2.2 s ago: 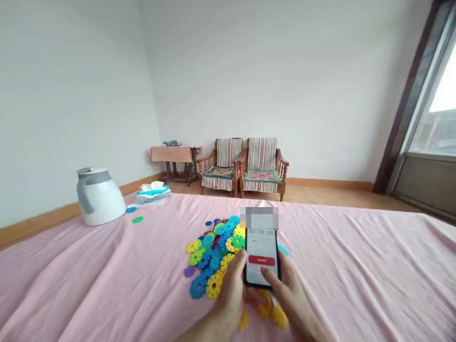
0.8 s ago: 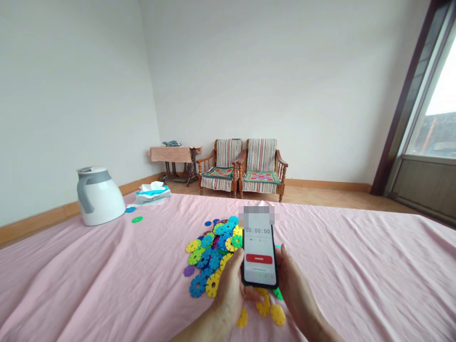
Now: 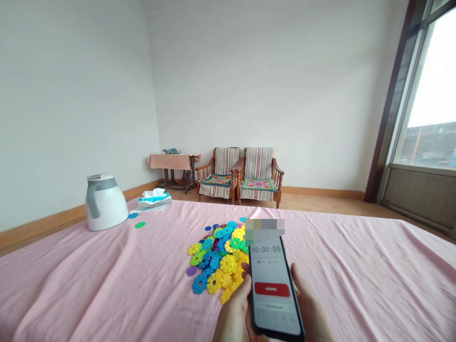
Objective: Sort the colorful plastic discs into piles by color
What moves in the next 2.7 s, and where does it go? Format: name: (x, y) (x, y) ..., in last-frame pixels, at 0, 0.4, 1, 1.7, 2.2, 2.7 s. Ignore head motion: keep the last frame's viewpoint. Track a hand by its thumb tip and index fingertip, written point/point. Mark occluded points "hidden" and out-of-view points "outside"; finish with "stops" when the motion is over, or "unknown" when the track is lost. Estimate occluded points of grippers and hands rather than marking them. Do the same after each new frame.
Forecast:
black smartphone: (271, 278) (276, 283) (275, 282) (276, 282) (275, 282) (257, 261)
left hand: (252, 273)/(263, 269) (256, 276)/(262, 269) (256, 274)/(266, 272) (257, 275)/(266, 274) (258, 275)/(265, 273) (243, 260)/(256, 259)
right hand: (292, 260)/(252, 272) (299, 263)/(256, 271) (291, 264)/(256, 265) (291, 264)/(259, 264) (287, 265)/(259, 262) unknown

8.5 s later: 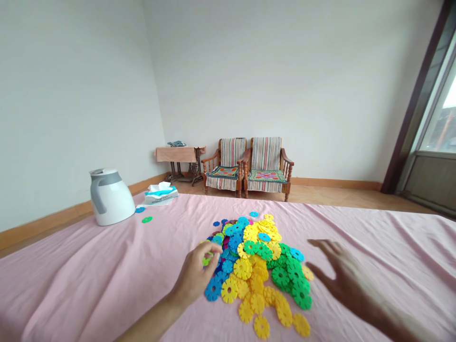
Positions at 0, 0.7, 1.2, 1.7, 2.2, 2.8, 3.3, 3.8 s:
pile of colorful plastic discs: (255, 266) (253, 249) (249, 251) (249, 250) (244, 245) (243, 242) (238, 241) (236, 245)
left hand: (220, 253)/(224, 255) (220, 230)/(222, 233) (242, 257)/(240, 240) (269, 299)/(274, 280) (230, 251)/(239, 243) (258, 284)/(262, 260) (227, 251)/(235, 251) (213, 227)/(209, 219)

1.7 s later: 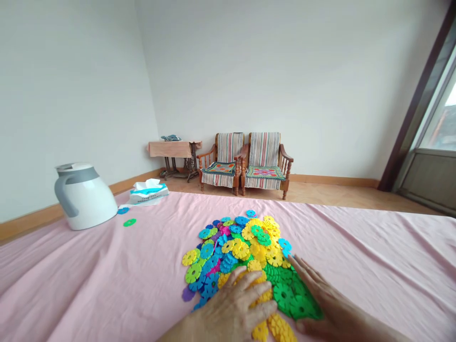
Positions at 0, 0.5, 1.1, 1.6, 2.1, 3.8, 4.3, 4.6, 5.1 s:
pile of colorful plastic discs: (246, 266) (241, 257) (239, 253) (233, 251) (231, 256) (234, 258) (235, 264) (238, 257) (238, 259)
left hand: (272, 338)/(278, 307) (224, 264)/(234, 254) (258, 314)/(262, 279) (219, 265)/(229, 264) (204, 234)/(200, 223) (246, 217)/(236, 225) (250, 208)/(255, 223) unknown

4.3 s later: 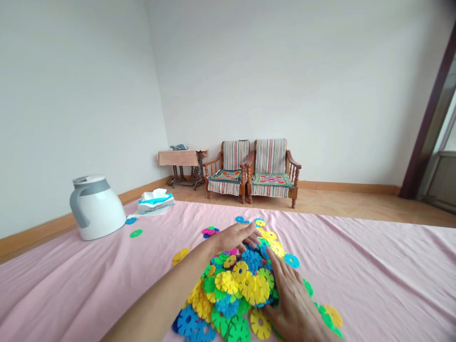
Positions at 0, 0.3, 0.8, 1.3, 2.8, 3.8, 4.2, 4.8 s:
pile of colorful plastic discs: (239, 283) (242, 275) (243, 277) (241, 286) (243, 290) (252, 285) (254, 287) (260, 293)
right hand: (271, 302)/(267, 252) (266, 306)/(262, 254) (264, 307)/(264, 253) (267, 290)/(277, 254) outside/(191, 313) (287, 263)/(288, 252) (288, 263)/(286, 260) (298, 255)/(292, 252)

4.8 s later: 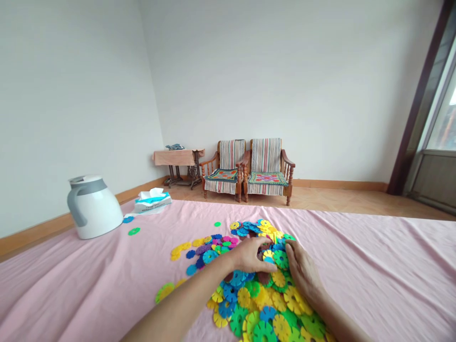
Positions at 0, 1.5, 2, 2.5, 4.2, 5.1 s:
pile of colorful plastic discs: (253, 281) (239, 271) (236, 279) (234, 277) (234, 279) (244, 282)
left hand: (278, 273)/(274, 245) (194, 253)/(193, 239) (223, 254)/(223, 240) outside/(302, 328) (233, 265)/(232, 228) (281, 315)/(277, 257)
right hand: (288, 246)/(283, 244) (272, 252)/(286, 241) (251, 252)/(252, 236) (324, 338)/(301, 279) (231, 240)/(235, 233) (268, 248)/(262, 243)

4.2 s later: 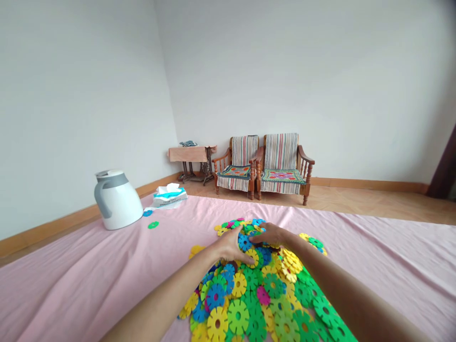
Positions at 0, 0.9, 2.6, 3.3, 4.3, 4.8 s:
pile of colorful plastic discs: (255, 283) (270, 289) (273, 277) (263, 282) (265, 276) (266, 275)
left hand: (254, 268)/(252, 228) (317, 334)/(308, 266) unknown
right hand: (251, 240)/(254, 232) (298, 254)/(288, 247) (321, 325)/(306, 266) (242, 258)/(246, 235) (287, 254)/(284, 239) (371, 312)/(338, 261)

